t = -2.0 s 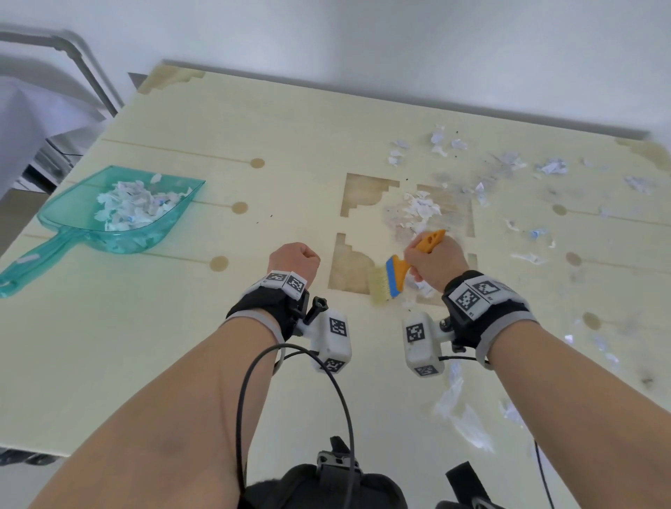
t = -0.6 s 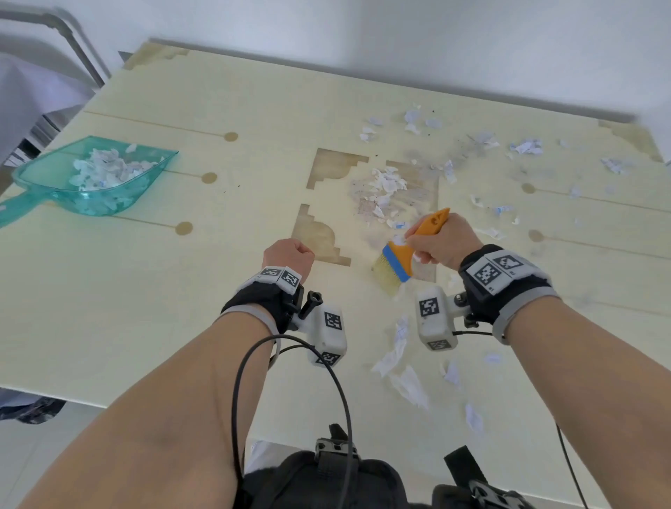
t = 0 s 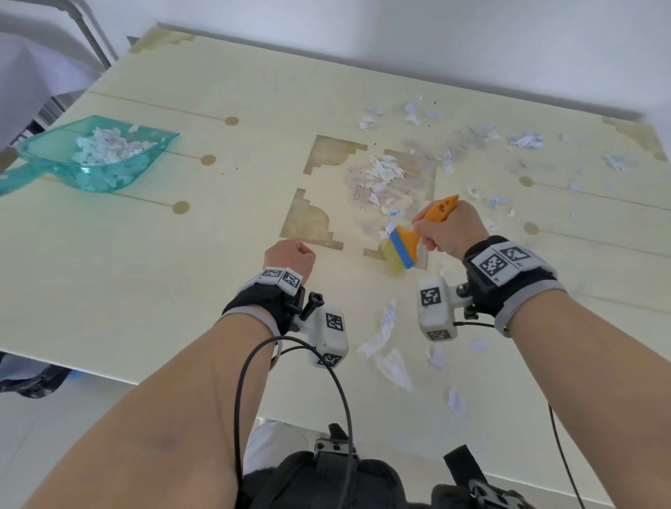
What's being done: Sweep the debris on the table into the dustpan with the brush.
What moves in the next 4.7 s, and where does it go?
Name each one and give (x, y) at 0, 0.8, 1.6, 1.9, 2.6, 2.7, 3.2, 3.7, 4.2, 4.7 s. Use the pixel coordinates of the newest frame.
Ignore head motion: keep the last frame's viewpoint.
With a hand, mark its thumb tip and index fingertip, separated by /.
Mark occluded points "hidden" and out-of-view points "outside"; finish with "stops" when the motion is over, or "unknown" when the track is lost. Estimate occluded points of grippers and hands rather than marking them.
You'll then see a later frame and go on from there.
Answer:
orange brush with blue band: (409, 241) (358, 336) (402, 359) (427, 277) (399, 296) (401, 283) (397, 230) (392, 189) (379, 164) (323, 156)
left hand: (303, 254)/(309, 260) (290, 281)/(296, 286) (310, 294)/(317, 299) (315, 289)/(323, 292) (317, 277)/(323, 280) (313, 274)/(321, 278) (297, 259)/(304, 259) (279, 208)/(284, 208) (280, 183)/(280, 199) (255, 187)/(260, 192)
right hand: (421, 226)/(417, 229) (363, 318)/(361, 318) (410, 342)/(404, 340) (439, 266)/(432, 264) (407, 279)/(403, 281) (408, 269)/(403, 269) (407, 221)/(402, 222) (402, 172)/(401, 182) (390, 148)/(387, 156) (335, 144)/(334, 148)

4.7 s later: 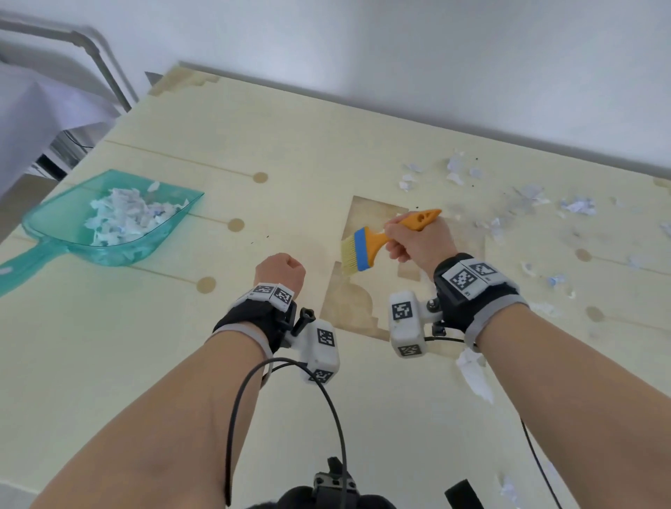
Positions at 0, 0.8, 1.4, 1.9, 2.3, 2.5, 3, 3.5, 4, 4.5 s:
orange brush with blue band: (375, 241) (260, 215) (242, 222) (306, 218) (407, 230) (383, 230) (412, 230) (433, 248) (446, 242) (421, 209)
translucent teal dustpan: (105, 220) (105, 220) (150, 205) (227, 193) (285, 196) (293, 193) (306, 200) (310, 200) (335, 198) (329, 193)
pile of white paper scraps: (128, 215) (128, 215) (153, 204) (231, 196) (291, 200) (301, 198) (316, 205) (320, 206) (344, 205) (337, 201)
left hand: (292, 265)/(296, 268) (127, 250)/(135, 231) (105, 247)/(110, 256) (172, 244)/(166, 246) (232, 242)/(223, 248) (256, 243)/(242, 246) (279, 249)/(264, 255) (291, 250)/(275, 251) (304, 210)/(286, 237) (292, 204)/(285, 224)
right hand: (390, 230)/(389, 233) (278, 199)/(274, 205) (255, 212)/(249, 215) (320, 211)/(316, 218) (422, 222)/(414, 228) (396, 224)/(392, 228) (424, 223)/(420, 228) (447, 236)/(449, 246) (461, 231)/(457, 245) (435, 201)/(431, 209)

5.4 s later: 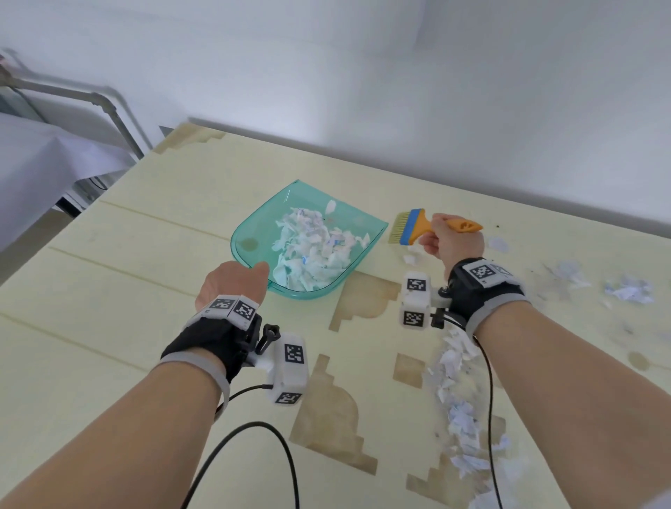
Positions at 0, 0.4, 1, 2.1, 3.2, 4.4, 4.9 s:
orange brush with blue band: (421, 226) (461, 250) (474, 245) (460, 281) (498, 374) (548, 508) (596, 378)
translucent teal dustpan: (303, 240) (312, 241) (330, 234) (350, 253) (339, 320) (365, 399) (383, 437)
pile of white paper scraps: (313, 250) (322, 249) (340, 242) (360, 262) (346, 334) (373, 412) (388, 450)
left hand: (256, 269)/(250, 293) (270, 268)/(263, 290) (290, 258)/(282, 281) (306, 277)/(296, 301) (281, 339)/(267, 357) (300, 413)/(286, 438) (315, 429)/(295, 455)
right hand: (433, 220)/(430, 221) (483, 230)/(478, 242) (488, 229)/(488, 235) (477, 275)/(476, 278) (519, 365)/(516, 377) (573, 506)/(558, 501) (606, 392)/(585, 366)

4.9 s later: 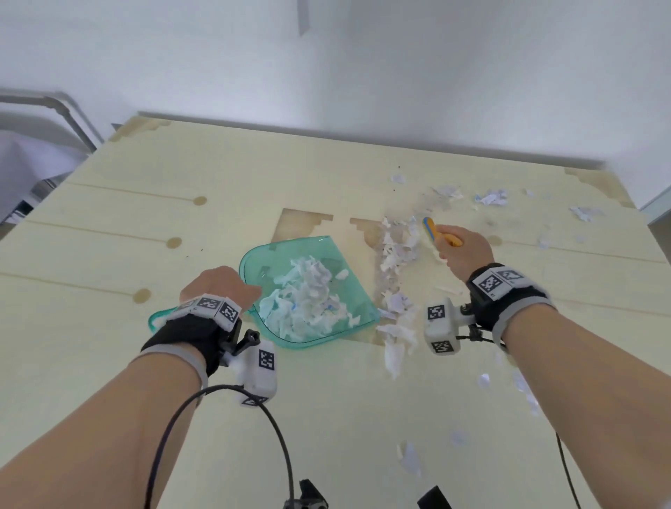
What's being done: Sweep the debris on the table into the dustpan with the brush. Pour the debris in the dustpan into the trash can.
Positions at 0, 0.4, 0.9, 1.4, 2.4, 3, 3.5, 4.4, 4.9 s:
orange brush with blue band: (437, 233) (407, 242) (445, 265) (404, 256) (120, 239) outside outside outside outside
translucent teal dustpan: (301, 292) (323, 290) (338, 291) (332, 297) (70, 313) outside outside outside outside
pile of white paper scraps: (305, 300) (328, 295) (349, 298) (339, 305) outside outside outside outside outside
left hand: (251, 290)/(238, 307) (275, 278)/(266, 287) (290, 283)/(279, 292) (286, 295)/(273, 305) outside outside outside outside outside
right hand: (440, 237)/(434, 229) (411, 237)/(406, 239) (451, 248)/(459, 257) (416, 239)/(413, 248) (131, 211)/(126, 221) outside outside outside outside

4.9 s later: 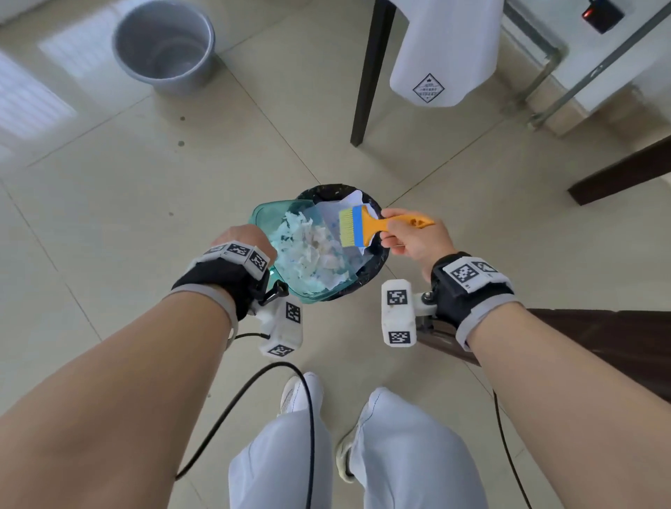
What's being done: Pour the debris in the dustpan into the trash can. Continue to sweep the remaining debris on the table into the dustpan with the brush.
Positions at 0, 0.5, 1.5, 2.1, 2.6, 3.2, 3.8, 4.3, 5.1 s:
orange brush with blue band: (374, 225) (329, 236) (350, 229) (320, 245) (354, 230) (327, 230) (377, 153) hidden hidden
translucent teal dustpan: (298, 251) (298, 246) (288, 241) (281, 244) (274, 243) (268, 243) (265, 218) outside hidden
pile of white paper scraps: (310, 250) (323, 256) (328, 239) (328, 239) (328, 239) (328, 239) (328, 239) (328, 239) hidden
left hand: (260, 257)/(259, 265) (271, 246)/(267, 254) (251, 245)/(243, 254) (246, 252)/(237, 259) (236, 253)/(226, 262) (230, 258)/(221, 269) (199, 250)/(182, 275) outside unknown
right hand: (391, 229)/(383, 218) (344, 242)/(338, 235) (368, 229)/(361, 228) (340, 240)/(335, 240) (371, 228)/(364, 227) (358, 227)/(352, 229) (406, 162)/(408, 151) unknown

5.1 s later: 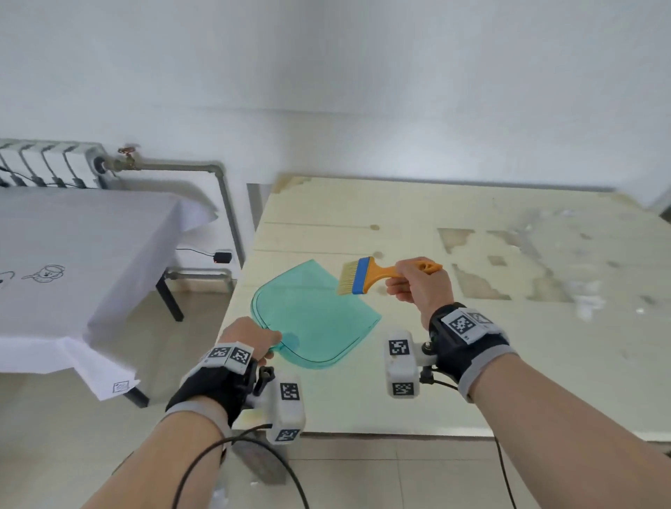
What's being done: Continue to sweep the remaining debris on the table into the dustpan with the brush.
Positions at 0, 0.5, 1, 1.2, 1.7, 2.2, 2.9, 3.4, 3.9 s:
orange brush with blue band: (376, 273) (516, 315) (550, 305) (565, 289) (602, 313) (637, 341) outside outside (629, 359)
translucent teal dustpan: (309, 315) (411, 302) (446, 278) (457, 272) (470, 271) stops
left hand: (277, 336)/(271, 350) (403, 318)/(399, 327) (441, 287)/(437, 289) (452, 280)/(446, 282) (480, 271)/(460, 262) (535, 340)/(518, 331) (557, 350)/(540, 348) (559, 341)/(540, 342) (539, 333)/(548, 341)
right hand: (399, 267)/(397, 269) (529, 308)/(532, 312) (561, 294)/(570, 298) (576, 278)/(581, 284) (607, 294)/(611, 300) (635, 317)/(639, 323) (667, 338)/(661, 344) (670, 335)/outside (628, 339)/(633, 344)

